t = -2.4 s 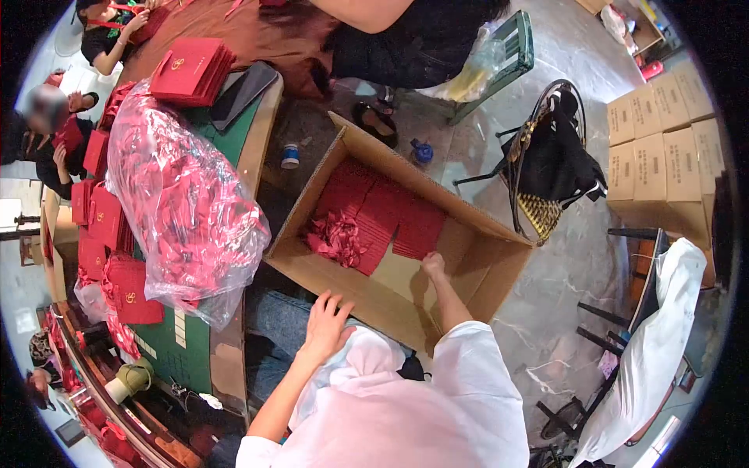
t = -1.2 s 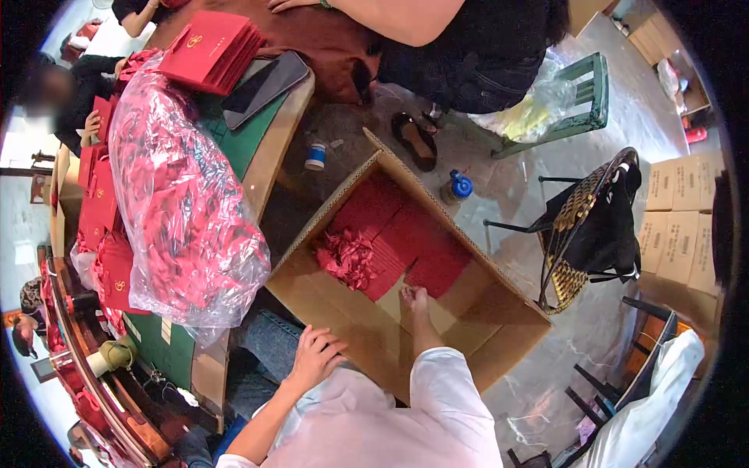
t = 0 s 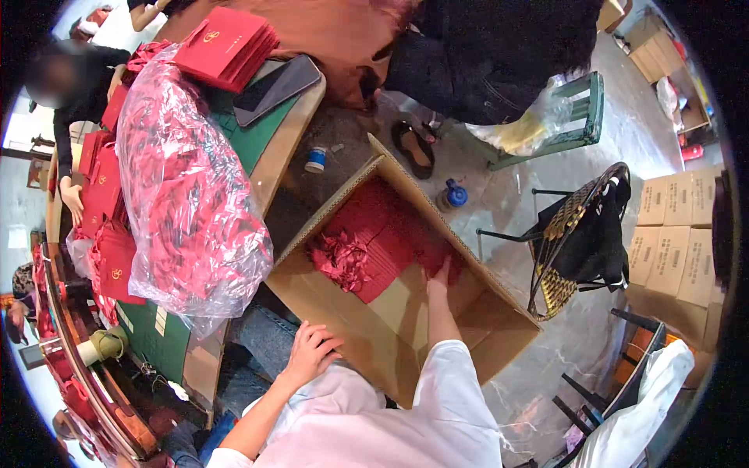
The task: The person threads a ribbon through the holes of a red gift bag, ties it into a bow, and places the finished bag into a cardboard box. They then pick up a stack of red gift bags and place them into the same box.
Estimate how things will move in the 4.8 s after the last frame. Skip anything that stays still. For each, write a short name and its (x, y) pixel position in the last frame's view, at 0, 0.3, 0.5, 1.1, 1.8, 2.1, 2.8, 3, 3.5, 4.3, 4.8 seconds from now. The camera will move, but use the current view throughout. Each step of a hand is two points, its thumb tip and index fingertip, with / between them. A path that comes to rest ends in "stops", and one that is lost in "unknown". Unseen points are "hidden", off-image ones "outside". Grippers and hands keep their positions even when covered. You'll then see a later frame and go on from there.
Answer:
stack of red gift bags: (440, 262) (442, 266) (448, 275) (416, 289) (235, 379) (203, 374) (158, 359) (166, 355) (171, 354) (140, 347) (141, 344)
left hand: (339, 358)/(340, 344) (339, 357)/(340, 344) (339, 357)/(339, 345) (328, 366)/(327, 351) (167, 393)/(195, 376) (165, 393)/(177, 376) (158, 388)/(137, 362) (170, 385)/(143, 363) (173, 376)/(152, 364) (150, 363)/(136, 357) (157, 361)/(137, 351)
right hand: (450, 256)/(441, 256) (450, 264)/(442, 263) (455, 276)/(449, 276) (433, 311)/(425, 297) (241, 377)/(241, 370) (195, 371)/(202, 370) (154, 365)/(141, 337) (164, 361)/(145, 330) (171, 364)/(156, 339) (183, 346)/(178, 338) (153, 346)/(158, 330)

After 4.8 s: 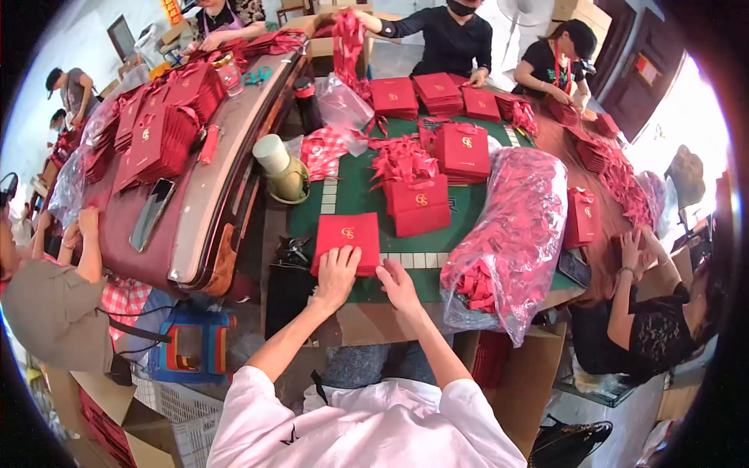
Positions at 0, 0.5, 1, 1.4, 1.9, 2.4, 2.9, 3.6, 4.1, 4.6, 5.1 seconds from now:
red gift bag with gold logo: hidden hidden hidden (343, 238) (357, 249) (402, 312) (394, 314) (398, 308) (397, 308) (398, 312) (403, 314)
red ribbon: hidden hidden hidden hidden hidden hidden (473, 279) (455, 310) (446, 315) (452, 302) (454, 303)
left hand: (350, 271)/(358, 248) (356, 268)/(359, 249) (350, 280)/(353, 250) (350, 282)/(351, 255) (349, 297)/(349, 287) (374, 321)/(373, 307) (371, 328)/(363, 312) (425, 335)/(427, 328) (407, 320)/(413, 307) (402, 308)/(405, 286) (405, 304)/(409, 296)
right hand: (378, 268)/(383, 261) (374, 264)/(377, 257) (372, 272)/(376, 263) (373, 269)/(376, 248) (390, 280)/(390, 267) (432, 341)/(431, 333) (472, 280)/(477, 275) (425, 334)/(431, 324) (430, 340)/(430, 335) (418, 310)/(421, 309) (415, 304)/(418, 304)

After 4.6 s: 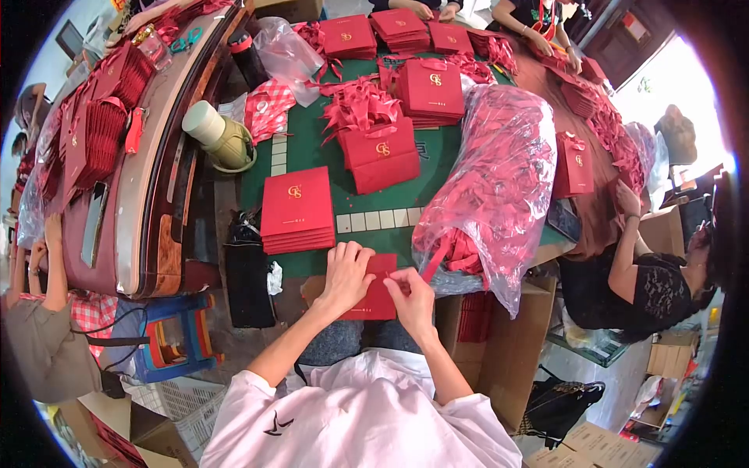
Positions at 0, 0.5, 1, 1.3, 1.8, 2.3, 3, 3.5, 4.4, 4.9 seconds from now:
red gift bag with gold logo: (366, 285) (371, 289) (374, 291) (371, 296) (362, 301) (361, 302) (369, 304) (369, 288) stops
red ribbon: (428, 269) (431, 270) (430, 271) (434, 270) (397, 305) (395, 308) (401, 303) (399, 284) (399, 275) (392, 264)
left hand: (372, 278)/(372, 253) (373, 275)/(376, 266) (370, 277)/(375, 269) (376, 285)/(375, 274) (378, 295)/(379, 294) (379, 303)/(381, 301) (376, 298)/(373, 294) (377, 270)/(374, 259) (363, 292)/(365, 289) (358, 285)/(361, 279)
right hand: (389, 281)/(393, 279) (386, 275)/(389, 274) (383, 273)/(387, 271) (391, 272)/(394, 268) (391, 284)/(394, 279) (395, 290)/(394, 285) (408, 256)/(412, 252) (407, 311)/(411, 307) (413, 280)/(421, 272) (369, 287)/(372, 281)

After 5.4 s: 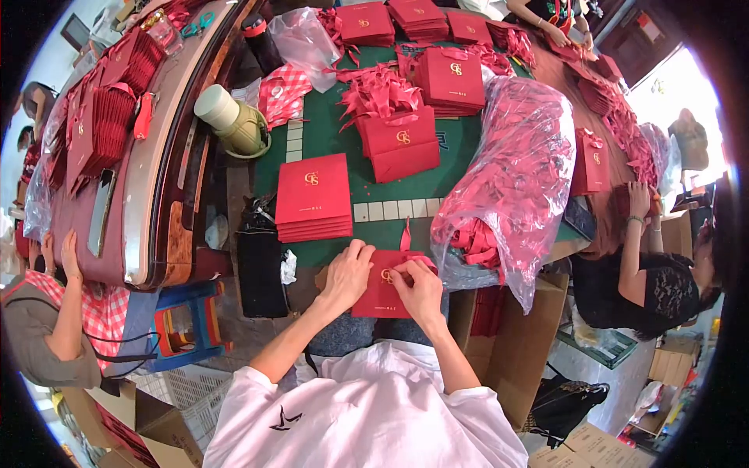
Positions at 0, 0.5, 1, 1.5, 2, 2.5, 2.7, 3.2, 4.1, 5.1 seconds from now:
red gift bag with gold logo: (384, 283) (388, 289) (391, 289) (389, 288) (392, 288) (387, 299) (385, 295) (376, 293) stops
red ribbon: (413, 256) (411, 260) (410, 263) (409, 265) (411, 266) (383, 297) (389, 299) (380, 261) (377, 274) (377, 274)
left hand: (370, 263)/(371, 249) (366, 264)/(368, 261) (367, 267)/(369, 263) (362, 267)/(365, 263) (370, 273)/(367, 266) (374, 285)/(373, 282) (372, 285)/(372, 283) (365, 271)/(362, 267) (421, 223)/(430, 218) (419, 228)/(414, 203)
right hand: (394, 272)/(398, 270) (383, 276)/(388, 277) (380, 278)/(386, 279) (372, 280)/(381, 280) (374, 277)/(381, 274) (385, 270)/(386, 270) (379, 273)/(375, 271) (391, 234)/(392, 237) (433, 280)/(438, 263) (436, 277)/(440, 272)

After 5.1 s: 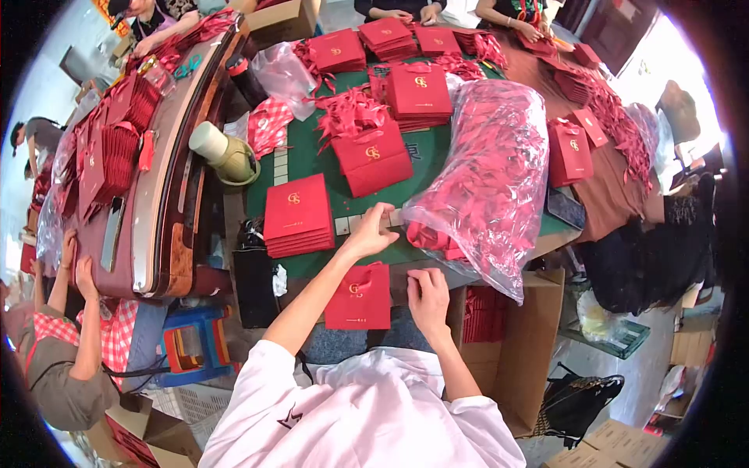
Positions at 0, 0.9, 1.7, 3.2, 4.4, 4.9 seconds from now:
red gift bag with gold logo: (357, 296) (357, 296) (369, 310) (378, 312) (394, 331) (395, 342)
red ribbon: (362, 278) (362, 278) (371, 279) (373, 277) (392, 302) (398, 293)
left hand: (395, 235)/(390, 212) (350, 263)/(342, 252) (368, 272)/(367, 259) (372, 270)/(366, 263) (389, 333)/(392, 318) (399, 351)/(403, 327)
right hand: (413, 279)/(415, 273) (379, 260)/(392, 269) (378, 274)/(381, 274) (381, 273)/(381, 270) (402, 278)/(399, 283) (412, 270)/(411, 271)

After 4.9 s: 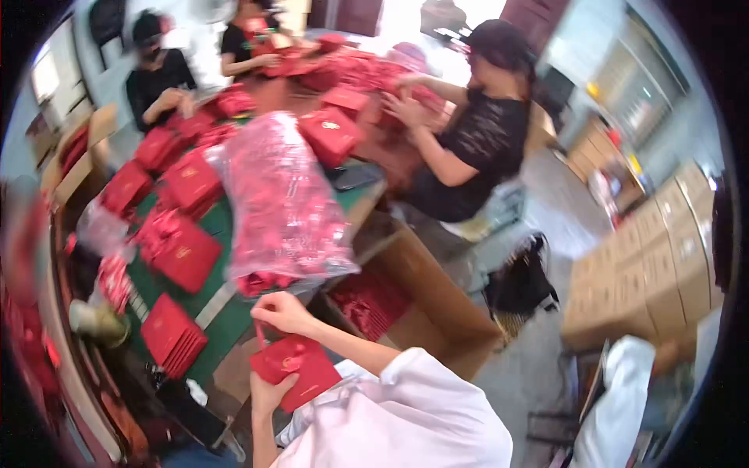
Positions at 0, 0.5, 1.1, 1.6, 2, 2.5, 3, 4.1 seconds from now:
red gift bag with gold logo: (295, 371) (329, 373) (298, 376) (283, 371) (271, 373) (284, 377) (281, 376) (248, 356)
red ribbon: (261, 336) (300, 319) (273, 326) (254, 335) (241, 337) (257, 338) (255, 338) (222, 322)
left hand: (298, 374)/(285, 356) (330, 380)/(320, 355) (301, 381)/(289, 362) (279, 372)/(273, 358) (270, 375)/(261, 360) (279, 378)/(272, 366) (278, 378)/(271, 365) (277, 356)/(262, 344)
right hand: (254, 313)/(258, 315) (295, 288)/(296, 288) (266, 295)/(269, 296) (370, 215)/(378, 202) (257, 334)/(267, 335) (242, 325)/(246, 331) (242, 327)/(244, 325) (260, 305)/(255, 293)

